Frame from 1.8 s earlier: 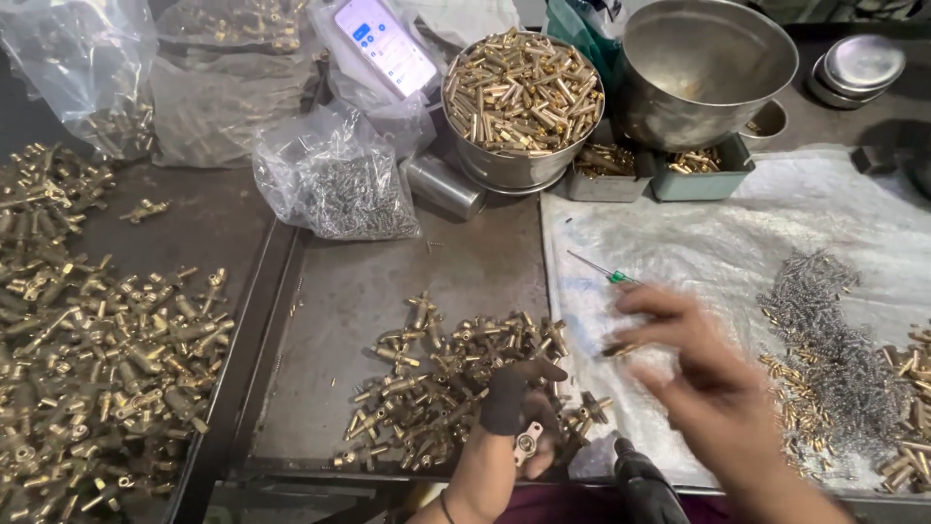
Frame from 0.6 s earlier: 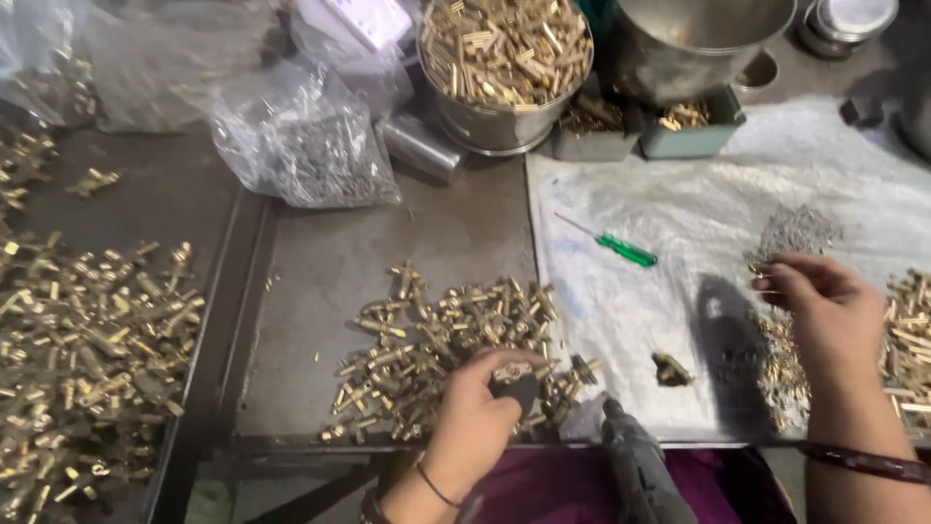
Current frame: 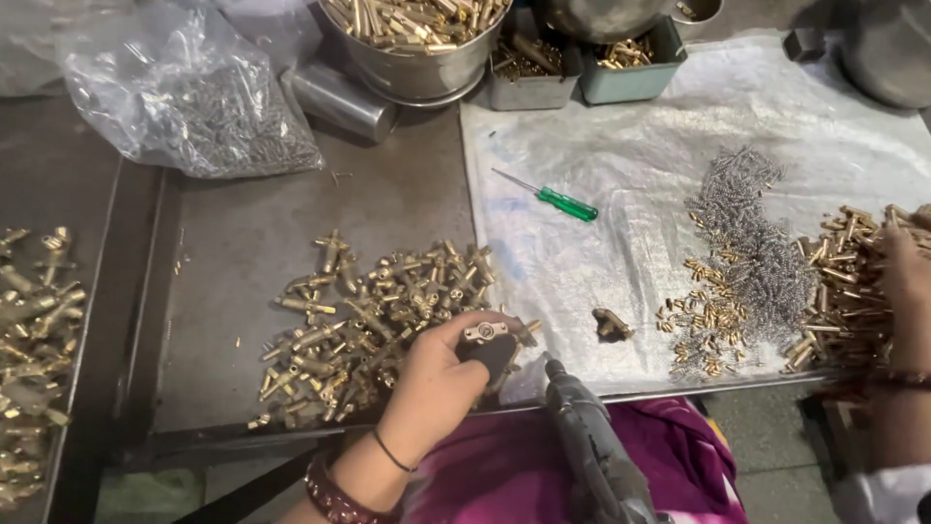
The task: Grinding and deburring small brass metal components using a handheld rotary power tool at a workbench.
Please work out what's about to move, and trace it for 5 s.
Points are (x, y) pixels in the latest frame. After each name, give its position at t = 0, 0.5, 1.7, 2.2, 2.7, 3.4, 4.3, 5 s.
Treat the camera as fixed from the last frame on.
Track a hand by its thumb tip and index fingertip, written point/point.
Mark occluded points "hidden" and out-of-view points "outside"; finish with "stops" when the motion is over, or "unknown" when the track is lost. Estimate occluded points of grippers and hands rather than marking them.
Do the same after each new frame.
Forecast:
brass valve body: (484, 333) (532, 343) (511, 344) (518, 357) (490, 338) (479, 349) (498, 369) (403, 300)
handful of brass sleeves: hidden hidden (897, 209) (654, 235) stops
small brass spindle: hidden hidden hidden (680, 191) (518, 324) (513, 338) (496, 358) hidden
left hand: (486, 371)/(518, 332) (529, 369)/(561, 341) (512, 370)/(540, 338) (513, 385)/(550, 358) (493, 371)/(512, 330) (480, 370)/(491, 329) (512, 384)/(521, 355) (395, 275)/(434, 298)
right hand: (887, 240)/(893, 233) (805, 243)/(844, 211) (856, 198)/(857, 190) (676, 202)/(679, 182) (540, 332)/(523, 319) (527, 349)/(519, 336) (518, 362)/(506, 345) (542, 291)/(527, 274)

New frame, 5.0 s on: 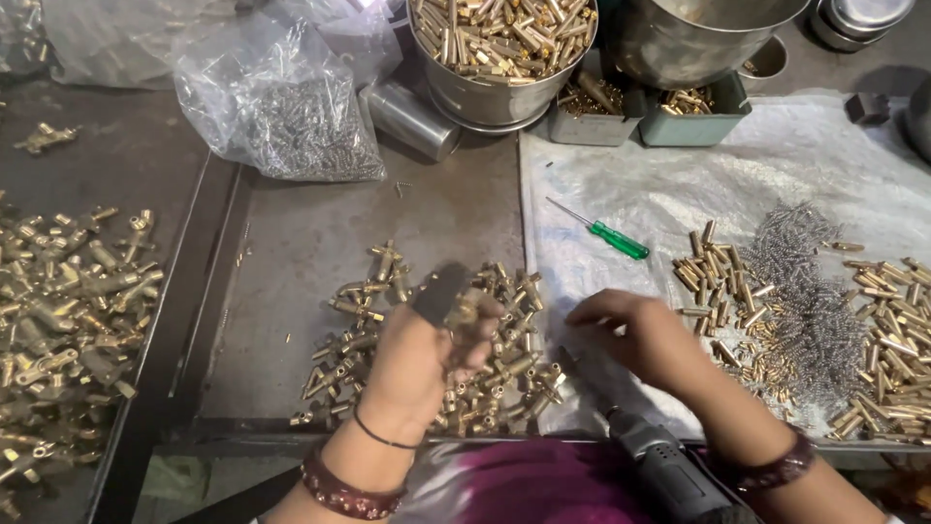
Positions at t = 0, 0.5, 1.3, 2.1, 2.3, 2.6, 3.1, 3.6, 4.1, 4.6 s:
grey rotary power tool: (669, 473) (669, 473) (669, 473) (669, 473) (669, 473) (660, 467) (838, 404) outside (766, 481) (749, 461)
brass valve body: (465, 317) (498, 354) (521, 381) (524, 375) (517, 372) (516, 392) (506, 392) (518, 414) stops
left hand: (462, 292)/(494, 319) (479, 314)/(513, 357) (504, 347)/(530, 369) (504, 329)/(545, 387) (495, 325)/(540, 385) (514, 361)/(526, 354) (502, 355)/(530, 381) (514, 360)/(545, 402) (502, 391)/(541, 385) (493, 410)/(537, 383)
right hand: (591, 326)/(577, 308) (555, 351)/(551, 338) (543, 383)/(538, 362) (605, 351)/(603, 344) (661, 403)/(654, 373) (660, 466)/(651, 414) (876, 397)/(818, 363) outside/(702, 448) (709, 480)/(677, 391) (704, 449)/(668, 376)

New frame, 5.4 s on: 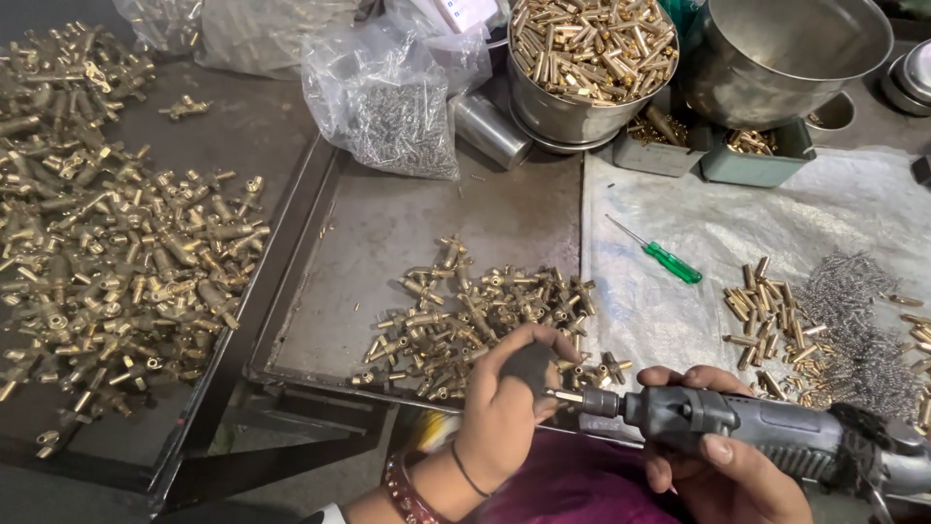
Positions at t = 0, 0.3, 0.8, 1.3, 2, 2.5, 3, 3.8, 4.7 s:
grey rotary power tool: (759, 429) (757, 433) (736, 454) (733, 459) (720, 467) (708, 474) (711, 476) (691, 450) (634, 471)
brass valve body: hidden hidden hidden (428, 274) (535, 388) (532, 389) (552, 402) hidden hidden
brass valve body: hidden hidden hidden hidden hidden hidden hidden (454, 307) (520, 386)
left hand: (535, 369)/(568, 353) (541, 380)/(577, 369) (318, 281)/(328, 233) (400, 298)/(426, 285) (537, 345)/(563, 381) (525, 331)/(561, 374) (544, 374)/(571, 393) (457, 303)/(467, 294) (524, 345)/(549, 376)
right hand: (718, 451)/(692, 379) (709, 454)/(682, 384) (657, 474)/(651, 407) (633, 477)/(639, 417) (744, 458)/(688, 419) (751, 463)/(692, 435) (705, 467)/(666, 442) (719, 447)/(661, 419) (675, 484)/(664, 482)

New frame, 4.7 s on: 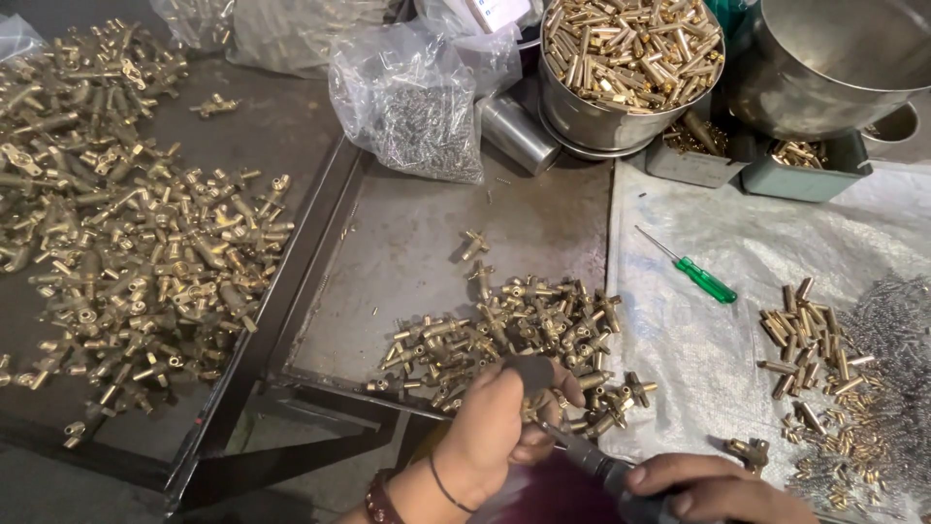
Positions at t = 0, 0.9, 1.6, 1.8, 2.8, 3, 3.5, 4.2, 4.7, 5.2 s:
grey rotary power tool: (655, 502) (711, 503) (721, 503) (744, 493) (758, 483) (751, 498) (748, 478) (723, 467) (738, 498) outside
brass valve body: hidden hidden hidden hidden hidden hidden hidden (465, 298) (529, 387) (505, 429)
left hand: (542, 365)/(567, 398) (534, 371)/(556, 403) (544, 370)/(569, 396) (530, 379)/(560, 390) (524, 398)/(565, 382) (525, 401)/(568, 386) (371, 322)/(378, 300) (480, 266)/(483, 272) (522, 338)/(544, 367) (487, 397)/(524, 392)
right hand: (699, 517)/(687, 514) (769, 497)/(700, 475) (781, 487)/(698, 461) (739, 501)/(705, 445) (700, 513)/(706, 425) (749, 504)/(710, 443) (680, 503)/(696, 428) (758, 464)/(688, 437) (671, 517)/(695, 439) outside/(684, 469)

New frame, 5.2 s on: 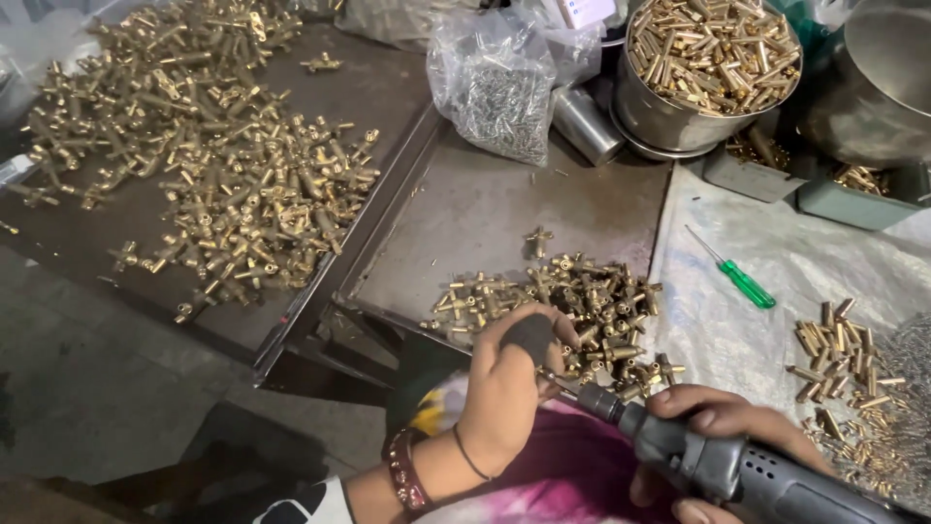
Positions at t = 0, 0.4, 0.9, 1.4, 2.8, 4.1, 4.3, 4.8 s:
grey rotary power tool: (749, 472) (738, 466) (733, 449) (684, 346) (665, 314) (678, 327) (666, 322) (612, 366)
brass valve body: (547, 367) (516, 339) hidden hidden hidden hidden hidden hidden
brass valve body: hidden hidden (447, 324) (499, 318) (508, 305) hidden hidden hidden
left hand: (534, 337)/(569, 337) (493, 326)/(522, 322) (438, 342)/(441, 317) (489, 290)/(503, 297) (494, 284)/(517, 271) (523, 265)/(538, 285) (518, 260)/(533, 278) (524, 294)/(544, 301)
right hand: (675, 490)/(713, 413) (666, 485)/(690, 417) (694, 453)/(717, 405) (627, 377)/(635, 315) (627, 339)/(620, 286) (622, 351)/(634, 298) (613, 353)/(625, 297) (618, 366)/(598, 353)

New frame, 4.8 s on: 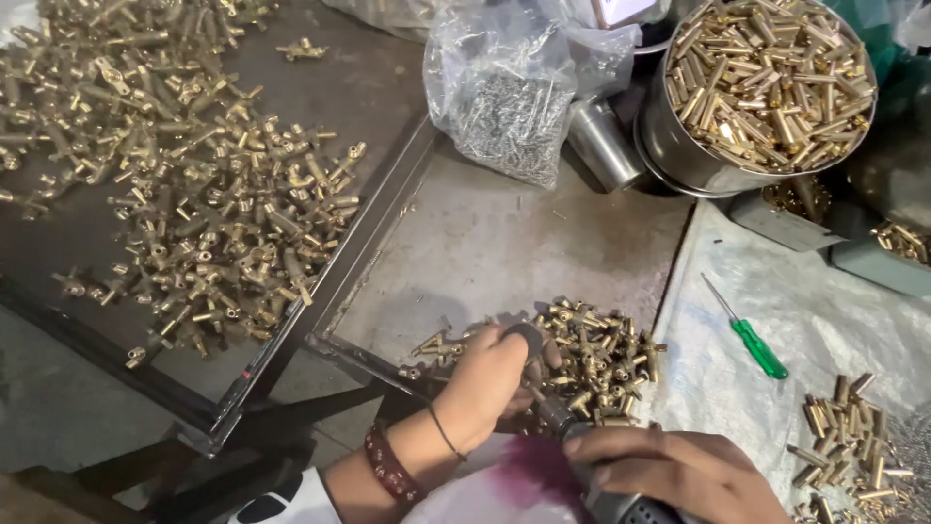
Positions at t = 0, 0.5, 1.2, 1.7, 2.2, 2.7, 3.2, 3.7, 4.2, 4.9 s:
grey rotary power tool: (626, 495) (611, 490) (643, 492) (659, 500) (665, 450) (656, 491) (642, 495) (659, 458) (672, 468) (666, 467)
brass valve body: hidden hidden hidden (440, 301) (502, 366) (509, 382) (517, 377) (505, 362) (515, 373) (516, 363)
left hand: (528, 349)/(550, 363) (508, 341)/(532, 361) (418, 363)/(424, 336) (434, 303)/(445, 291) (505, 329)/(519, 355) (512, 336)/(531, 362) (511, 342)/(535, 356) (505, 320)/(530, 343) (510, 342)/(539, 343) (502, 348)/(534, 331)
right hand: (633, 497)/(610, 471) (606, 501)/(585, 476) (625, 500)/(618, 463) (600, 515)/(622, 465) (596, 464)/(616, 407) (597, 505)/(617, 451) (631, 494)/(608, 470) (615, 477)/(624, 427) (607, 488)/(627, 433) (678, 466)/(640, 437)

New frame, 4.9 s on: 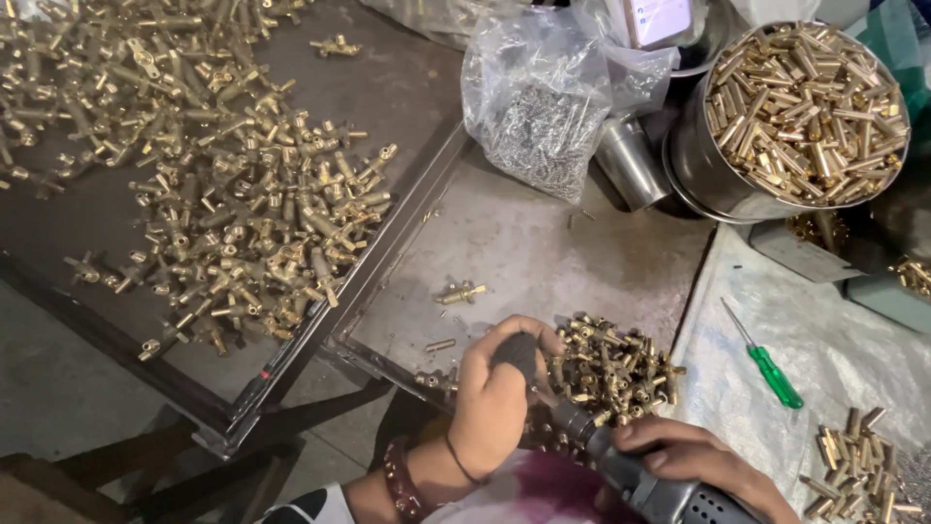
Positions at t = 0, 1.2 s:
grey rotary power tool: (684, 498) (766, 492)
left hand: (519, 365)/(554, 349) (704, 420)/(706, 396)
right hand: (697, 498)/(657, 465) outside/(634, 509)

